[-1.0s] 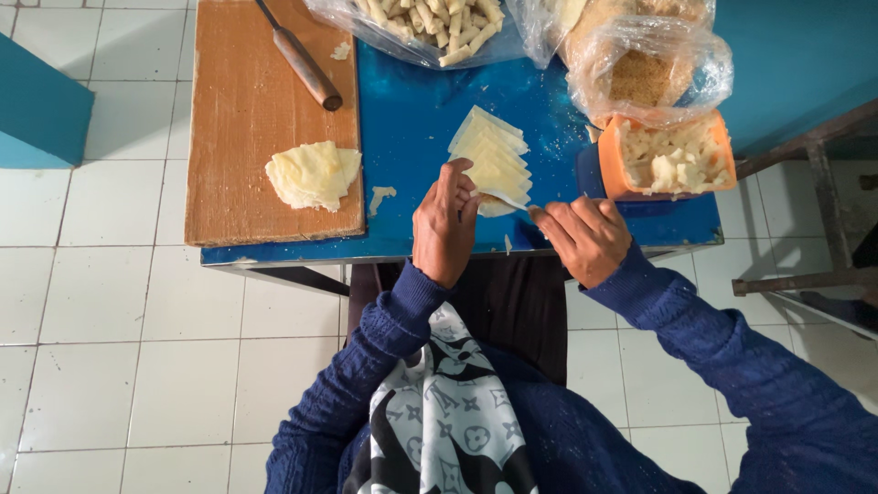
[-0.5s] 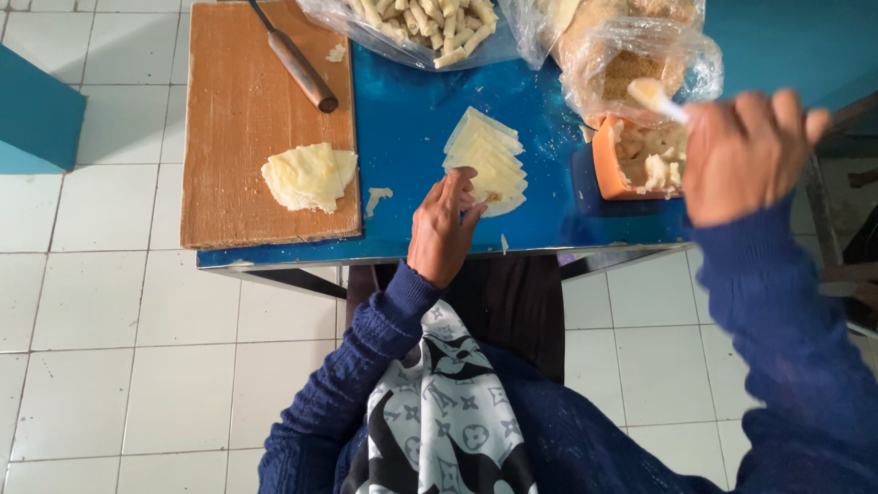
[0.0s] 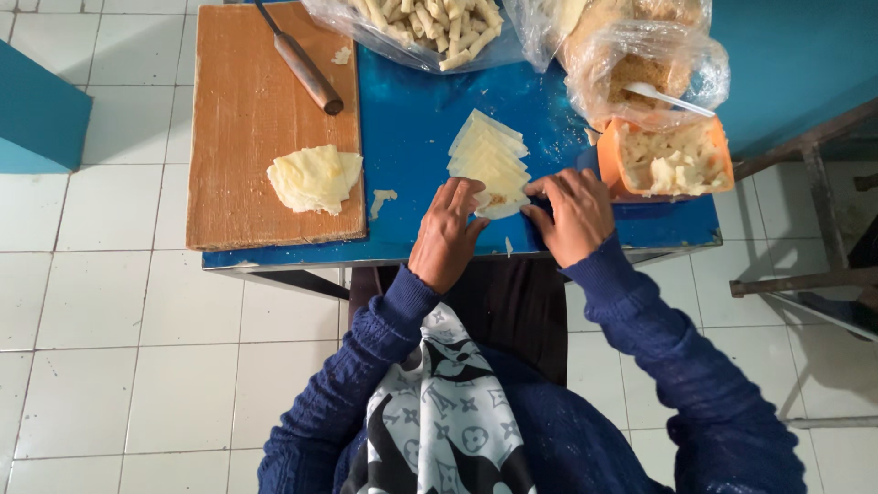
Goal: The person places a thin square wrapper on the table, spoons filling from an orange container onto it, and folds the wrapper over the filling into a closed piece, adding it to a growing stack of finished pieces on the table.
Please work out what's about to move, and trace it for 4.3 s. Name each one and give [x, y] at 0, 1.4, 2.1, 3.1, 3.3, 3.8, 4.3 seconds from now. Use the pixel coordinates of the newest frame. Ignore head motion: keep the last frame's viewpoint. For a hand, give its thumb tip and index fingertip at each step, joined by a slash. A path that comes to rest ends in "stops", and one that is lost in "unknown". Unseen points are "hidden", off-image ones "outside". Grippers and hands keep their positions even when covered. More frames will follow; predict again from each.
thin pale yellow wrapper: [498, 192] [491, 186] [491, 181] [486, 165] [490, 156] [503, 115] hidden
left hand: [486, 221]/[480, 186] [479, 187]/[482, 185] [487, 192]/[483, 184] [492, 224]/[487, 190] [497, 226]/[490, 190] [499, 222]/[492, 187] [498, 227]/[501, 192]
right hand: [525, 206]/[531, 193] [504, 191]/[499, 185] [497, 188]/[498, 182] [524, 172]/[486, 145] [530, 160]/[489, 123] [494, 100]/[495, 56] [641, 42]/[643, 37]

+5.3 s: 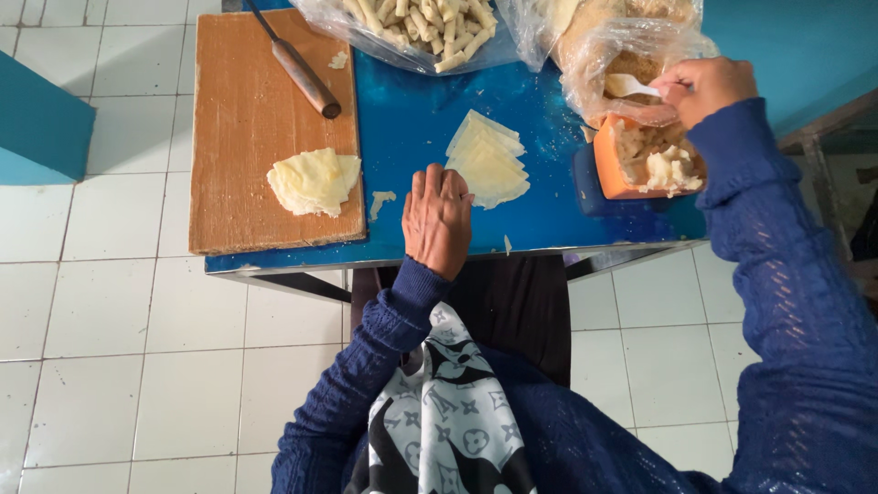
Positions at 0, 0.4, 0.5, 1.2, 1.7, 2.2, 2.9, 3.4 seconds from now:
white plastic spoon: [638, 88] [625, 108] [571, 137] [510, 189] [669, 81] [649, 99] stops
left hand: [467, 199]/[458, 191] [464, 192]/[461, 191] [465, 193]/[460, 188] [462, 193]/[456, 168] [462, 195]/[456, 162] [464, 198]/[461, 153] stops
right hand: [661, 85]/[657, 82] [651, 119]/[640, 104] [608, 142]/[597, 132] [546, 200]/[533, 183] [701, 106]/[698, 108] [532, 182]/[536, 176] [519, 188]/[509, 176] [517, 195]/[509, 184]

